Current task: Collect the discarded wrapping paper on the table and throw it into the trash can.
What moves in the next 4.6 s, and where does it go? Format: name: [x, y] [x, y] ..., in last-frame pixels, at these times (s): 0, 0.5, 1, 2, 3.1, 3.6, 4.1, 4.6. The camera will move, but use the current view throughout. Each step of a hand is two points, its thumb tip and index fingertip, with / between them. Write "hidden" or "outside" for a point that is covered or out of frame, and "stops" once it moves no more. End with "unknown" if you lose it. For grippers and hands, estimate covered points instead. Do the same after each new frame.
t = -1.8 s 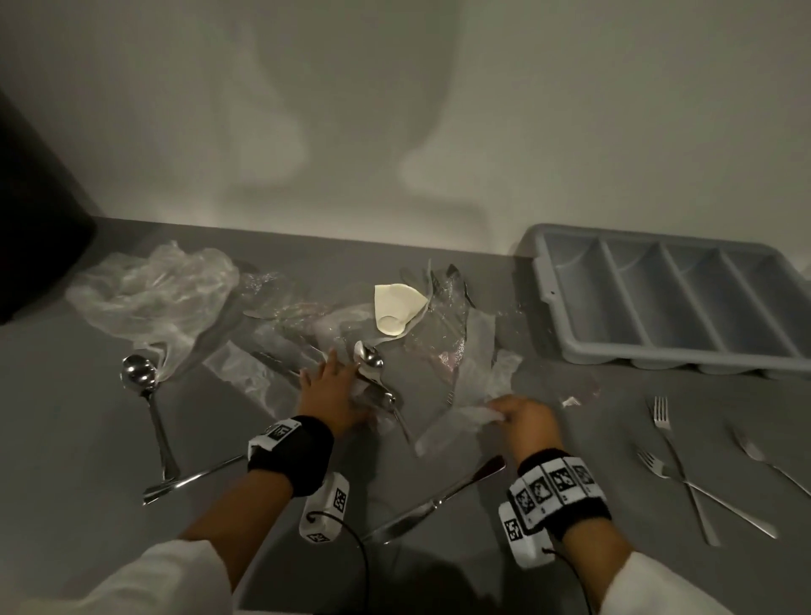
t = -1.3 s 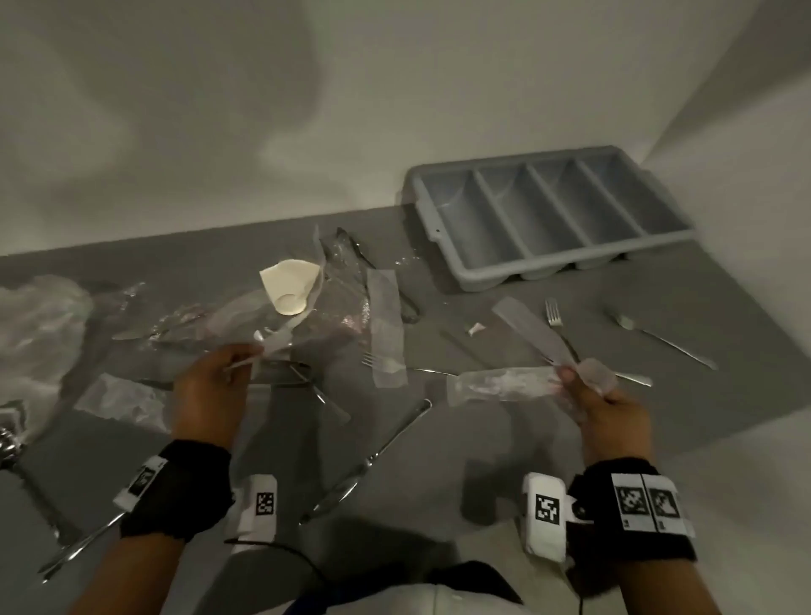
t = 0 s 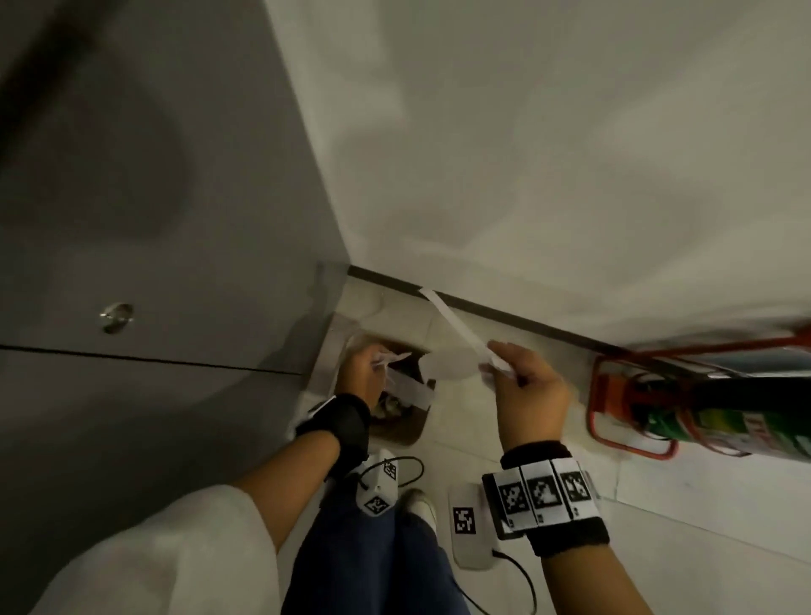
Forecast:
translucent wrapper sleeves bunch: [463, 349] [377, 383] hidden hidden hidden hidden hidden hidden
left hand: [391, 362]/[394, 362] [337, 413]/[347, 397] unknown
right hand: [492, 370]/[488, 346] [383, 394]/[385, 363] unknown

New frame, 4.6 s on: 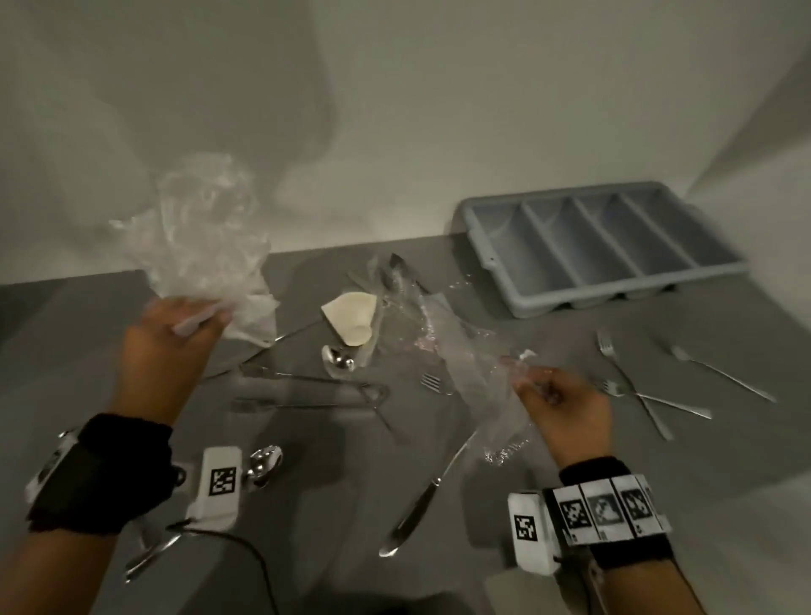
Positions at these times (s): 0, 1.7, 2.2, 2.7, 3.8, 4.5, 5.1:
short translucent wrapper sleeve: [234, 317] [666, 587] hidden hidden hidden hidden hidden
crumpled white plastic bag: [203, 241] [743, 573] [695, 608] [694, 611] hidden hidden hidden
pink-printed clear wrapper with sleeve: [428, 332] [428, 332] [428, 332] [428, 332] [428, 332] [423, 315] [484, 364]
flattened white paper cup: [351, 317] [351, 317] [351, 317] [351, 317] [351, 317] [351, 317] [369, 306]
left hand: [221, 323]/[237, 319] [664, 591]/[683, 595] outside/[638, 598] unknown
right hand: [518, 383]/[518, 381] outside/[631, 602] outside unknown

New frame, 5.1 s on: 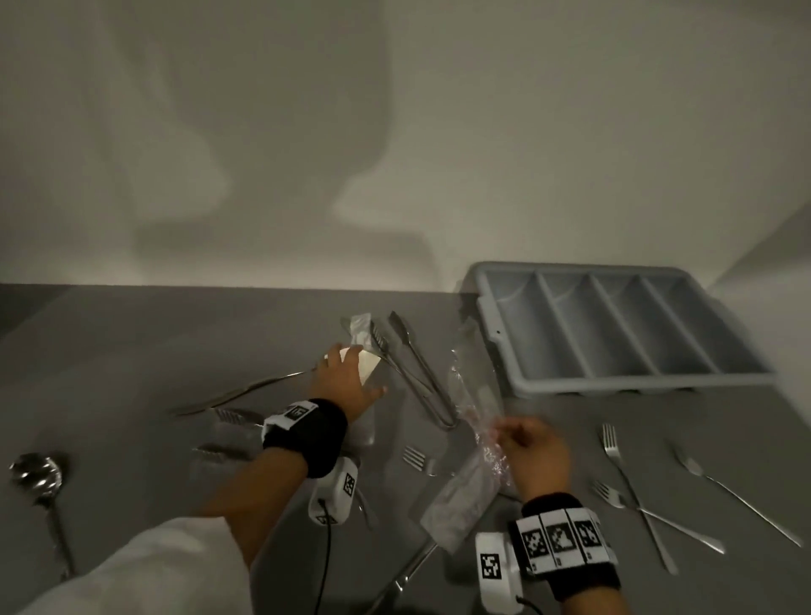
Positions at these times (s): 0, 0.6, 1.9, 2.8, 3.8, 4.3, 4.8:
pink-printed clear wrapper with sleeve: [476, 444] [501, 489] outside outside hidden hidden hidden
flattened white paper cup: [362, 364] [365, 375] outside outside outside stops
left hand: [387, 388]/[361, 351] [362, 397]/[356, 370] outside outside unknown
right hand: [494, 437]/[488, 429] [515, 479]/[514, 474] outside outside unknown

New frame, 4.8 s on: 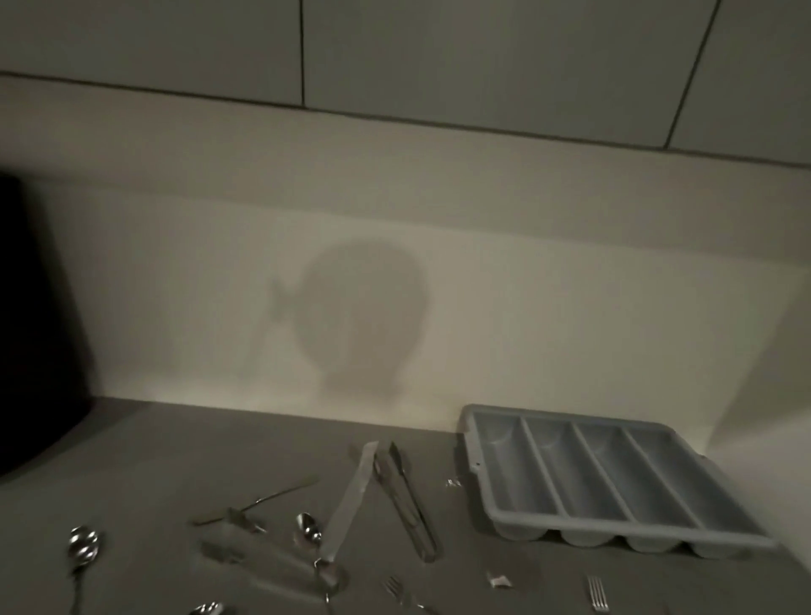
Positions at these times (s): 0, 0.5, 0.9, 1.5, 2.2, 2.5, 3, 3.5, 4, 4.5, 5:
long narrow translucent wrapper: [351, 501] [351, 501] [351, 501] [369, 475] outside outside outside outside outside outside outside
small clear crinkled wrapper: [454, 484] [454, 484] [476, 518] [521, 586] [445, 561] outside outside outside hidden hidden hidden

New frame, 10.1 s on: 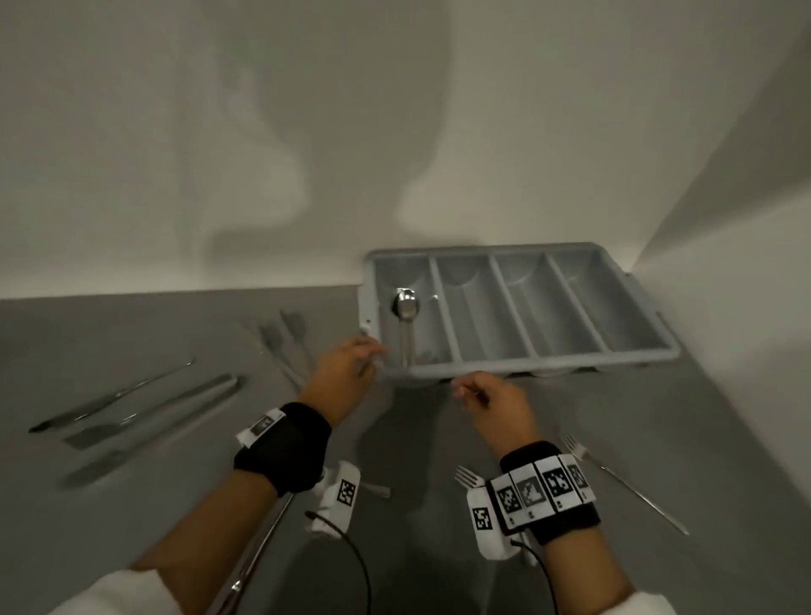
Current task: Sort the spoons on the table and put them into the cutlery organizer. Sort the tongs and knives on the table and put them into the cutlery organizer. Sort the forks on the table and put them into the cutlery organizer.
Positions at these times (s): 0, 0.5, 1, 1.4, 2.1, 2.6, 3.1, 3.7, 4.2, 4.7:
steel tongs: [291, 351] [276, 355] [276, 340] [307, 337] [434, 283] [451, 302] [467, 303] stops
steel table knife: [257, 554] [257, 554] [257, 554] [261, 553] [251, 436] [331, 367] [504, 287] [525, 321] [519, 318] [519, 318]
steel fork: [623, 483] [623, 483] [623, 483] [623, 483] [623, 483] [623, 483] [623, 483] [623, 483] [592, 454] hidden
left hand: [374, 364]/[384, 360] [161, 503]/[185, 484] [233, 544]/[218, 545] [244, 564]/[234, 550] [249, 448]/[247, 438] [348, 389]/[356, 367] [513, 314]/[522, 312] [543, 327]/[542, 327] [476, 383]/[481, 382] unknown
right hand: [461, 391]/[452, 389] [275, 401]/[298, 358] [286, 389]/[304, 357] [323, 396]/[337, 353] [435, 331]/[455, 309] [455, 331]/[463, 326] [572, 383]/[568, 369] [605, 435]/[594, 416] [603, 471]/[590, 449] unknown

